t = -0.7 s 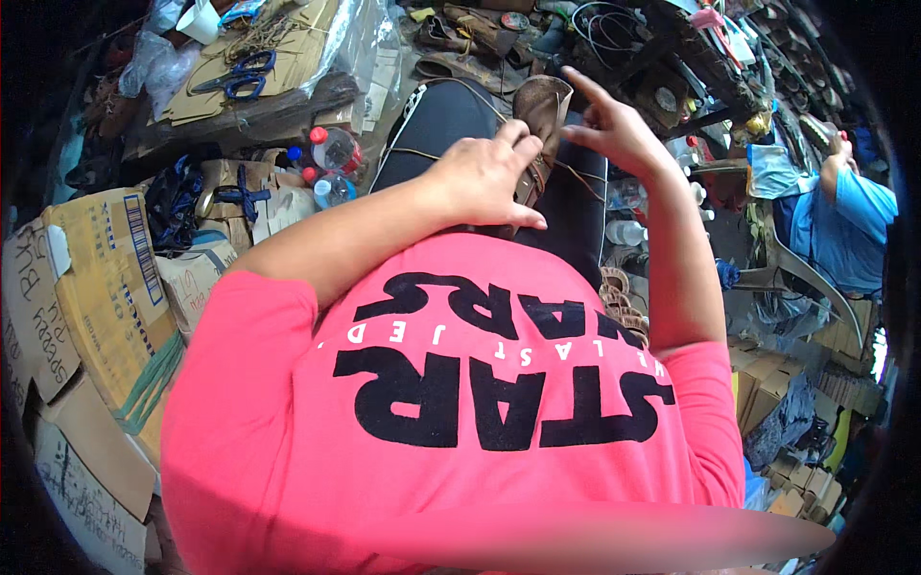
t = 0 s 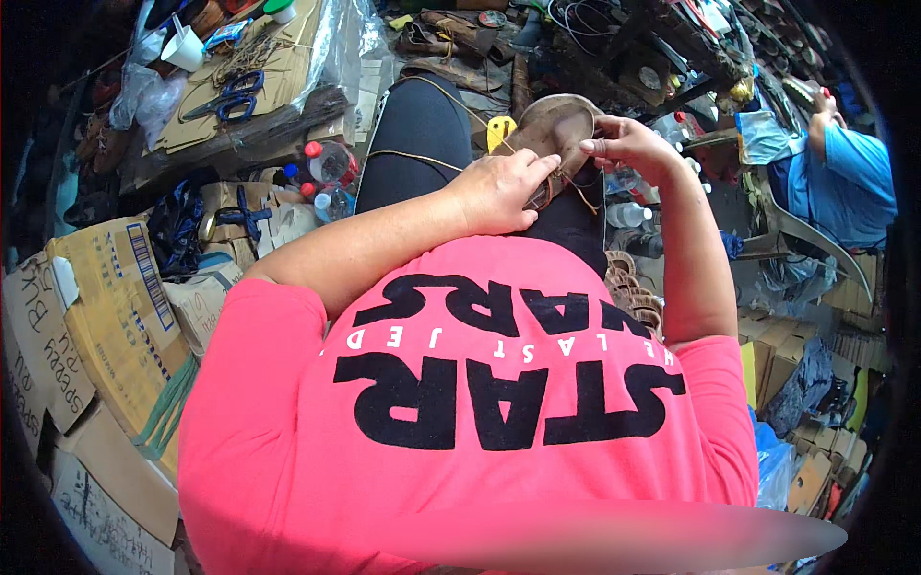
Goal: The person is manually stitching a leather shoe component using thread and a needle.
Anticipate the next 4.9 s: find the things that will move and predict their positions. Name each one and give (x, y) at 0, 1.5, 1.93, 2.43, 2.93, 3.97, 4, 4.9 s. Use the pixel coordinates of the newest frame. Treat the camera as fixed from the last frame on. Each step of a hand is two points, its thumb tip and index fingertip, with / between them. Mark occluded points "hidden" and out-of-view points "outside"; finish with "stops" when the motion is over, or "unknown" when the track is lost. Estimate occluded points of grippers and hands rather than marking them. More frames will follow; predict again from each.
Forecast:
brown leather shoe upper: (554, 151) (531, 162) (514, 165) (516, 164) (513, 163) (519, 173) stops
tan stitching thread: (417, 157) (397, 98) (518, 137) (521, 156) (474, 106) (509, 149) (511, 149) (498, 144)
left hand: (529, 213)/(553, 162) (516, 155)/(508, 146) (497, 137)/(499, 127) (495, 188)/(505, 186) (415, 62)/(400, 58) (536, 149)/(541, 135) (537, 153)/(539, 141) (525, 144)/(541, 147)
right hand: (581, 147)/(578, 141) (567, 148)/(572, 154) (546, 154)/(557, 149) (547, 155)/(555, 153) (546, 155)/(553, 154) (539, 171)/(557, 178) (538, 177)/(557, 184) (564, 178)/(553, 164)

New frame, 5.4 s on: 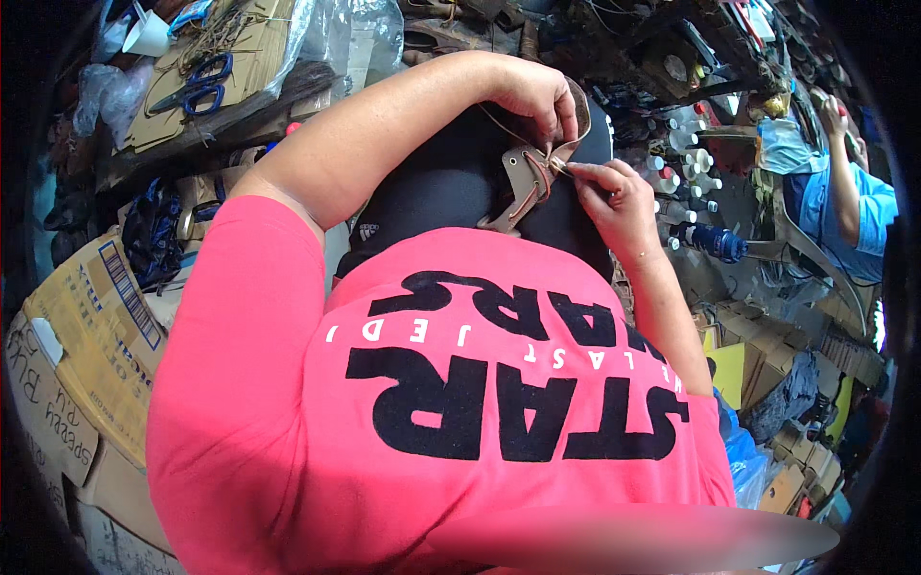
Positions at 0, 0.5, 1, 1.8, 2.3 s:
left hand: (549, 142)/(566, 144) (544, 149)/(565, 146) (542, 155)/(565, 147) (533, 153)/(562, 142) (471, 131)/(487, 123)
right hand: (579, 184)/(573, 169) (577, 178)/(569, 161) (578, 179)/(568, 163) (561, 166)/(556, 154) (574, 186)/(556, 165)

